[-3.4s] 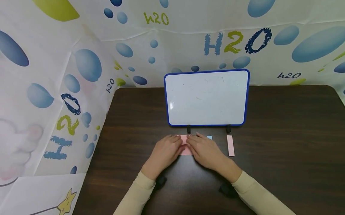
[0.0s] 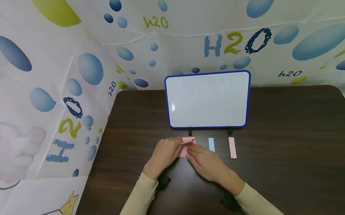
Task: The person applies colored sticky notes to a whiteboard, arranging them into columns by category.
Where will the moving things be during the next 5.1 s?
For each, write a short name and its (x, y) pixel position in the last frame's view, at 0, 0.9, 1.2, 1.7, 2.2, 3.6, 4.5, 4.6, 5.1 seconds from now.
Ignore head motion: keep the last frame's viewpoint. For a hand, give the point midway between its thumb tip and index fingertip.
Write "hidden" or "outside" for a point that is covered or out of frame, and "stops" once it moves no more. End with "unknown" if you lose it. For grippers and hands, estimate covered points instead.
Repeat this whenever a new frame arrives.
pink square sticky note: (186, 140) (187, 139) (187, 139) (186, 138) (185, 137) (184, 134) (181, 132) stops
left hand: (179, 144) (181, 142) (180, 141) (179, 140) (178, 140) (177, 138) (174, 135) stops

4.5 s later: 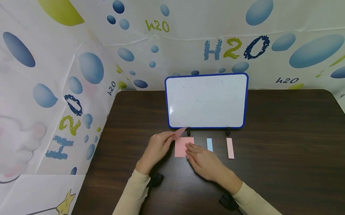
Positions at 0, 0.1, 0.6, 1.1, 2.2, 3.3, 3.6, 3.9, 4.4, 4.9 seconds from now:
pink square sticky note: (178, 133) (179, 133) (179, 132) (177, 132) (172, 126) (173, 120) (176, 117) (175, 114) (177, 110) (181, 106)
left hand: (172, 136) (172, 136) (172, 134) (172, 134) (166, 127) (167, 119) (169, 116) (169, 113) (171, 109) (175, 105)

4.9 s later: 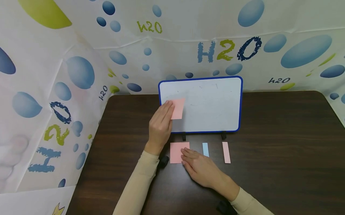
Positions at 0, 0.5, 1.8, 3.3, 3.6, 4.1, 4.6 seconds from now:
pink square sticky note: (175, 109) (174, 106) (173, 97) (173, 93) stops
left hand: (169, 109) (167, 104) (166, 96) (166, 92) stops

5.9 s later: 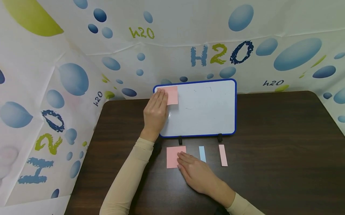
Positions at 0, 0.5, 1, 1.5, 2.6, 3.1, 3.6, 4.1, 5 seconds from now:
right hand: (173, 163) (173, 158) (181, 138) (184, 126) (166, 103) (165, 101) unknown

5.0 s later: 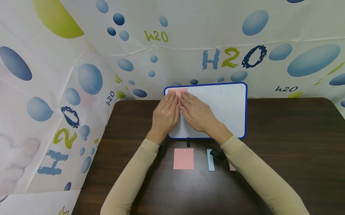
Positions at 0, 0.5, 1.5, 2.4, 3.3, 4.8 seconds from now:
left hand: (174, 100) (175, 103) (175, 108) (175, 114) (175, 115) (175, 142)
right hand: (176, 102) (176, 106) (177, 110) (179, 117) unknown

